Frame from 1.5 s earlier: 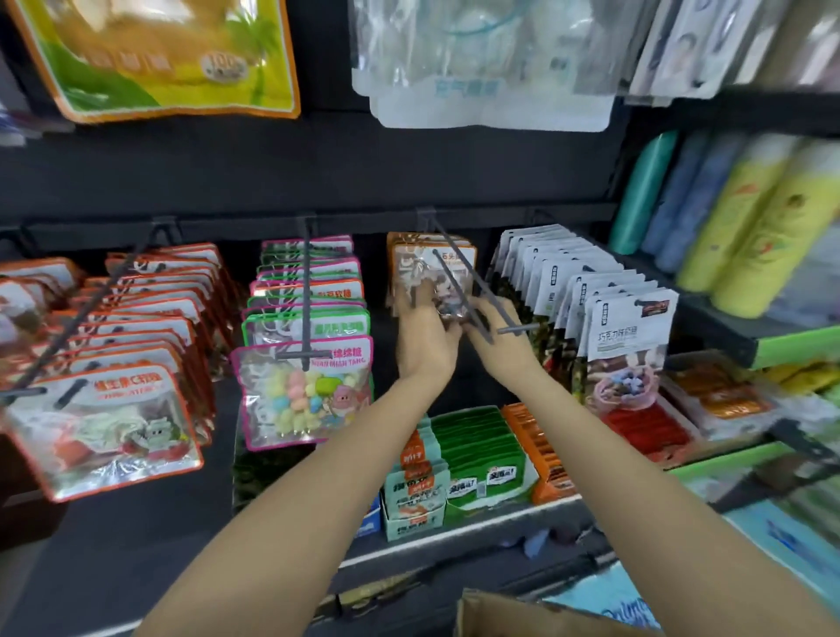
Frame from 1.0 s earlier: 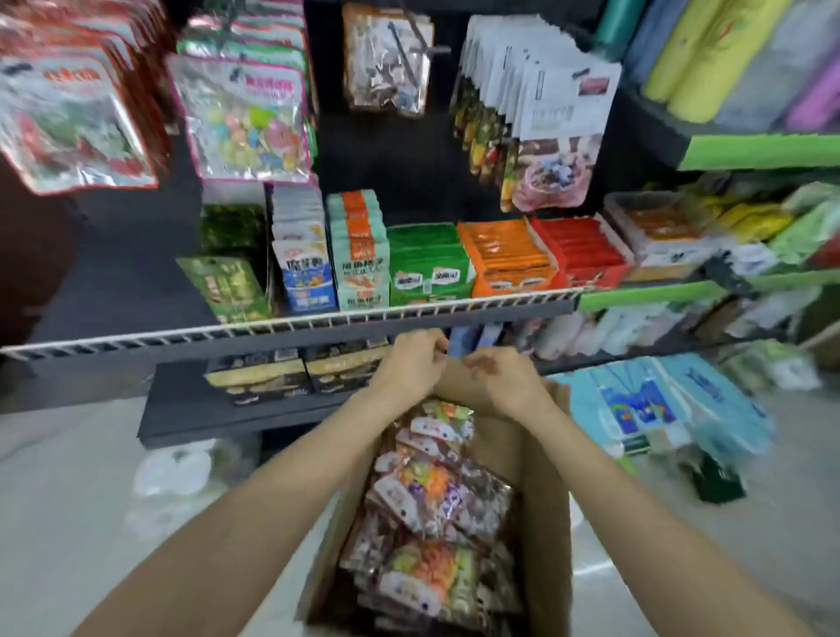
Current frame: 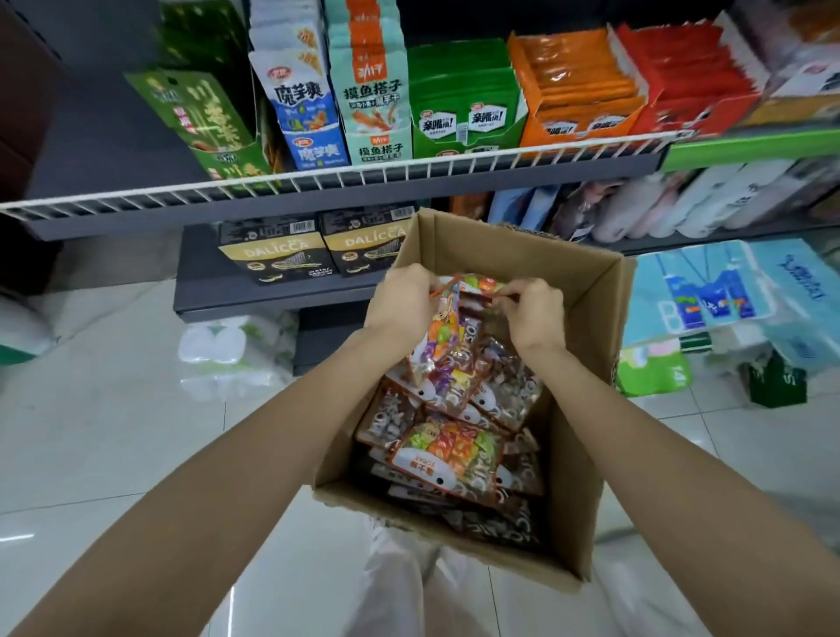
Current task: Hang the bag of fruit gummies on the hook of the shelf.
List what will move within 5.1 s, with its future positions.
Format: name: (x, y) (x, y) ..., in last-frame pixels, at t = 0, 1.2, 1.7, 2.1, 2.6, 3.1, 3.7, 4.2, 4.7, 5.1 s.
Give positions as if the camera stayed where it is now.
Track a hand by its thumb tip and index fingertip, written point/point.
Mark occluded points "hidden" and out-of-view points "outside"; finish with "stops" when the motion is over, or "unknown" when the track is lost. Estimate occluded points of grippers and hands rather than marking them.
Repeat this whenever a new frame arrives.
orange-edged bag of fruit gummies: (478, 294) outside outside outside outside outside hidden hidden hidden hidden
orange-edged bag of fruit gummies: (437, 335) outside outside outside outside outside outside outside outside outside
left hand: (436, 297)/(435, 284) outside outside outside outside outside outside outside outside outside
right hand: (503, 294)/(497, 290) outside outside outside outside outside outside outside outside outside

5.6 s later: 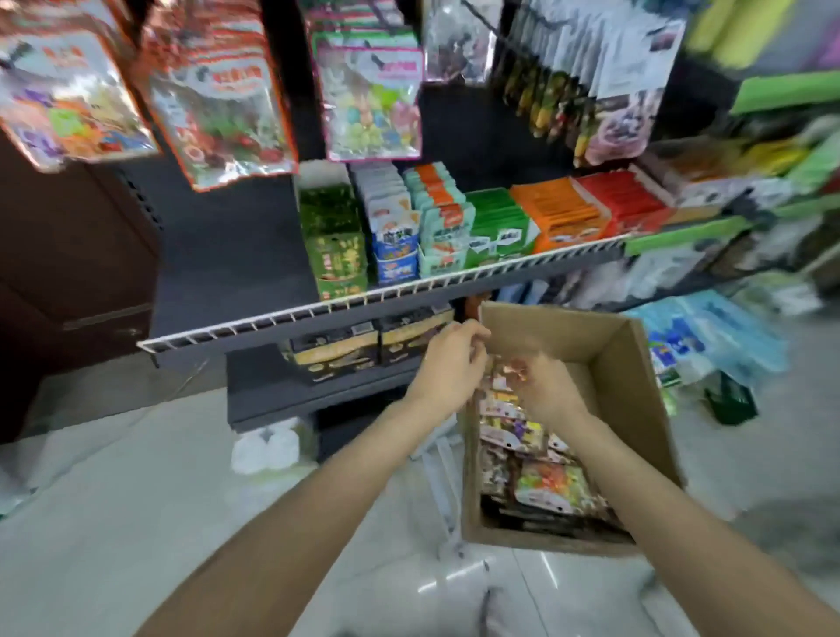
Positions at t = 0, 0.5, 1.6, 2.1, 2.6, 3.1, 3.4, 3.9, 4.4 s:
orange-edged bag of fruit gummies: (505, 381) (530, 378) (535, 283) (294, 321) (93, 260) outside (7, 125) (40, 127) outside
orange-edged bag of fruit gummies: (503, 407) (521, 410) (480, 307) (231, 314) outside outside outside outside outside
left hand: (479, 344)/(491, 333) (496, 413)/(490, 383) (469, 266)/(469, 254) (215, 263)/(228, 263) outside outside outside outside outside
right hand: (511, 379)/(506, 377) (554, 405)/(547, 367) (518, 262)/(514, 270) (238, 288)/(225, 281) (71, 206)/(103, 200) outside outside/(11, 54) (30, 55)/(58, 64) outside

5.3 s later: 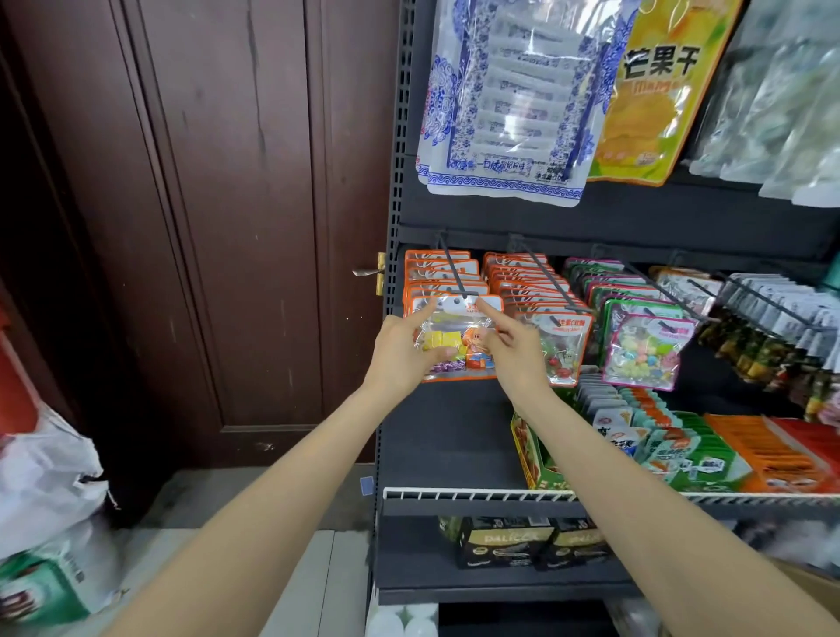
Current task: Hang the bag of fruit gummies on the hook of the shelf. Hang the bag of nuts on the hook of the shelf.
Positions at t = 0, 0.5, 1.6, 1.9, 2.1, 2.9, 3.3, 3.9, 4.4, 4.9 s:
orange-edged bag of fruit gummies: (457, 339) (447, 323) hidden hidden hidden hidden (442, 321) (442, 321) hidden hidden
orange-edged bag of fruit gummies: outside outside outside outside outside outside outside (585, 419) (450, 333) (446, 333)
orange-edged bag of fruit gummies: outside outside outside outside outside outside (815, 607) (516, 403) (385, 339) (374, 347)
left hand: (456, 347)/(434, 295) (429, 336)/(428, 289) outside outside outside outside (802, 579)/(800, 575) (509, 363)/(517, 362) (374, 296)/(383, 298) (358, 298)/(372, 302)
right hand: (483, 330)/(477, 296) (455, 331)/(466, 295) outside outside outside outside outside (608, 396)/(599, 387) (468, 296)/(462, 290) (465, 296)/(472, 280)

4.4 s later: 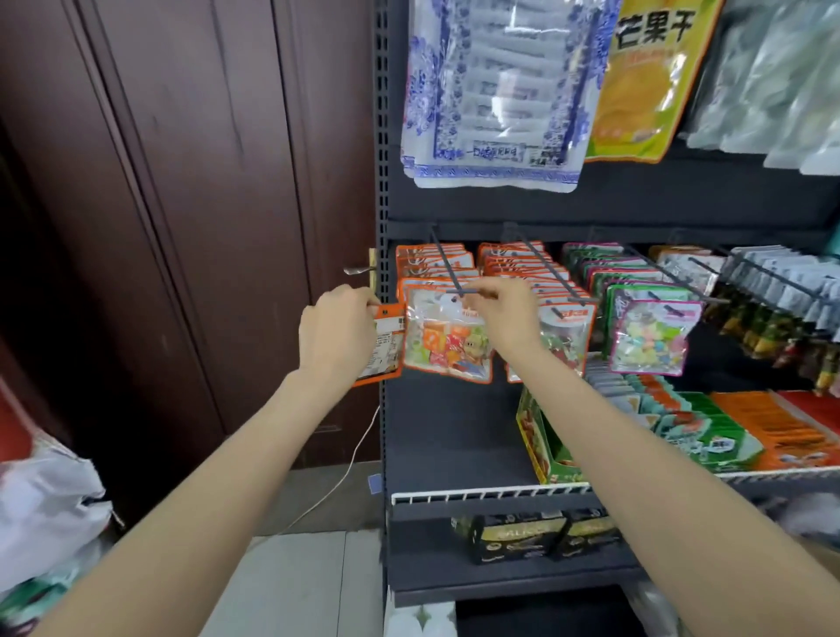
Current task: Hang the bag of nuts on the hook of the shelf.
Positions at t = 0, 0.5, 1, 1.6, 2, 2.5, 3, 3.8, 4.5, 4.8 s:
orange-edged bag of fruit gummies: (448, 334) (444, 332) (455, 307) hidden hidden hidden hidden hidden hidden hidden
orange-edged bag of fruit gummies: (381, 344) (369, 354) (441, 381) (452, 341) (450, 339) (446, 332) (461, 336) stops
brown-edged bag of nuts: outside outside outside outside outside outside outside outside outside (825, 488)
left hand: (366, 300)/(375, 301) (348, 304)/(364, 307) (438, 322)/(448, 333) (451, 344)/(431, 291) (441, 343)/(428, 289) (452, 374)/(453, 352) (768, 553)/(764, 548) outside outside outside
right hand: (464, 293)/(457, 287) (461, 292)/(467, 274) (443, 358)/(429, 332) (469, 324)/(469, 290) (467, 331)/(473, 290) (484, 345)/(485, 307) (786, 588)/(761, 568) outside outside outside

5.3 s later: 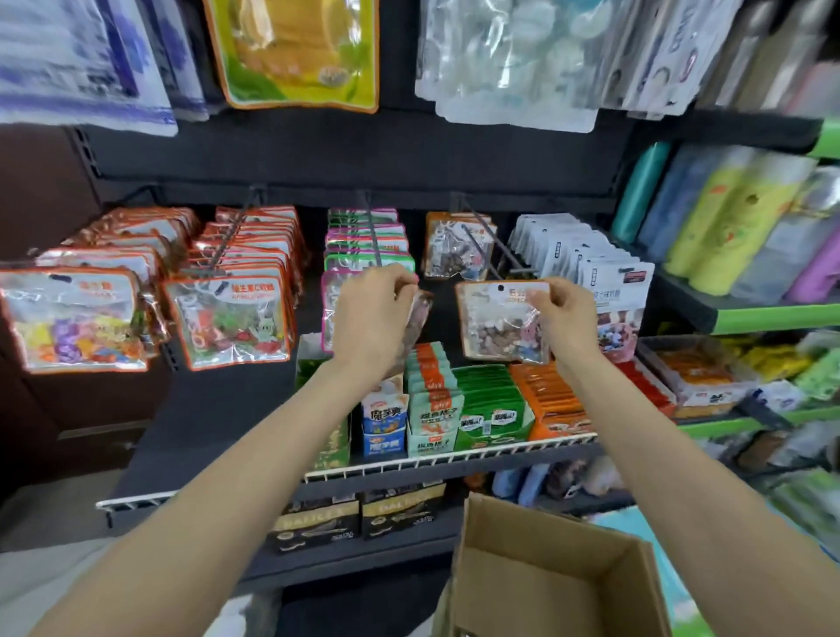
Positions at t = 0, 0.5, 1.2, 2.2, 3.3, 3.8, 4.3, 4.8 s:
brown-edged bag of nuts: (503, 322) (497, 304) (476, 260) (476, 260) (476, 260) hidden hidden hidden
brown-edged bag of nuts: (412, 322) (437, 337) (435, 343) (484, 332) (479, 319) (460, 263) (460, 258) (456, 251)
left hand: (406, 277)/(414, 275) (435, 282)/(442, 277) (439, 283)/(449, 284) (522, 330)/(489, 287) (500, 319)/(481, 276) (468, 286)/(454, 236) (467, 283)/(458, 258) (527, 595)/(524, 583)
right hand: (531, 289)/(524, 295) (526, 275)/(522, 284) (518, 288)/(509, 264) (530, 302)/(528, 277) (524, 303)/(524, 273) (479, 273)/(494, 242) (490, 283)/(489, 266) (575, 615)/(553, 596)

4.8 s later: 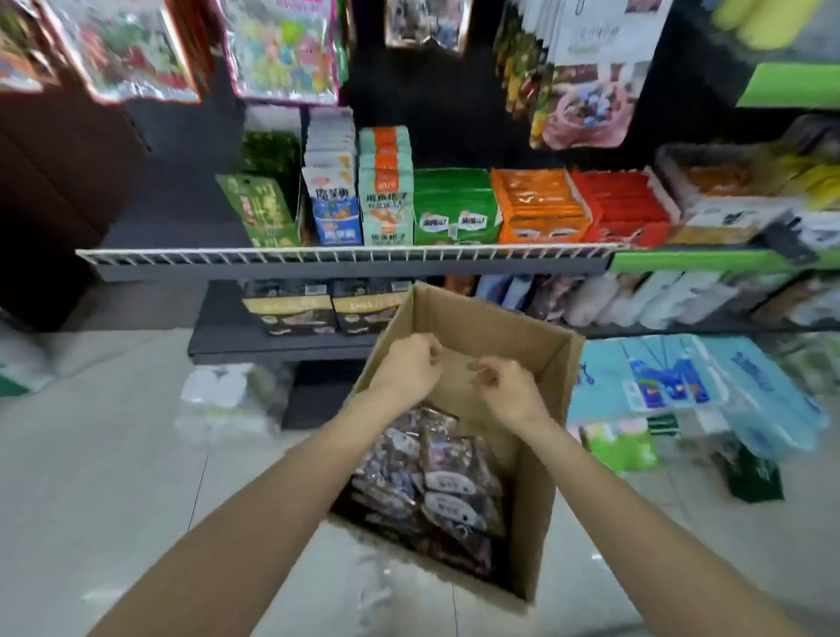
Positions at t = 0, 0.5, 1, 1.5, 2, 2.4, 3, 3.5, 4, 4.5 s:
brown-edged bag of nuts: (455, 466) (443, 467) (453, 466) (463, 468) (478, 455) (444, 416) (442, 148) (434, 53) (434, 43) outside
brown-edged bag of nuts: (391, 460) (391, 460) (406, 470) (394, 485) (403, 454) (410, 382) (353, 114) (353, 58) (376, 89) (390, 80)
open cardboard box: (453, 440) (453, 440) (453, 440) (433, 402) (437, 388) stops
left hand: (434, 358)/(439, 353) (372, 474)/(389, 465) (405, 521)/(405, 466) (426, 506)/(399, 468) (437, 470)/(415, 457) (415, 351)/(413, 349) outside/(328, 2) outside outside outside
right hand: (482, 383)/(469, 369) (462, 480)/(448, 469) (475, 450)/(465, 455) (470, 459)/(466, 450) (486, 443)/(477, 407) (480, 385)/(464, 387) (452, 88)/(456, 94) outside outside outside

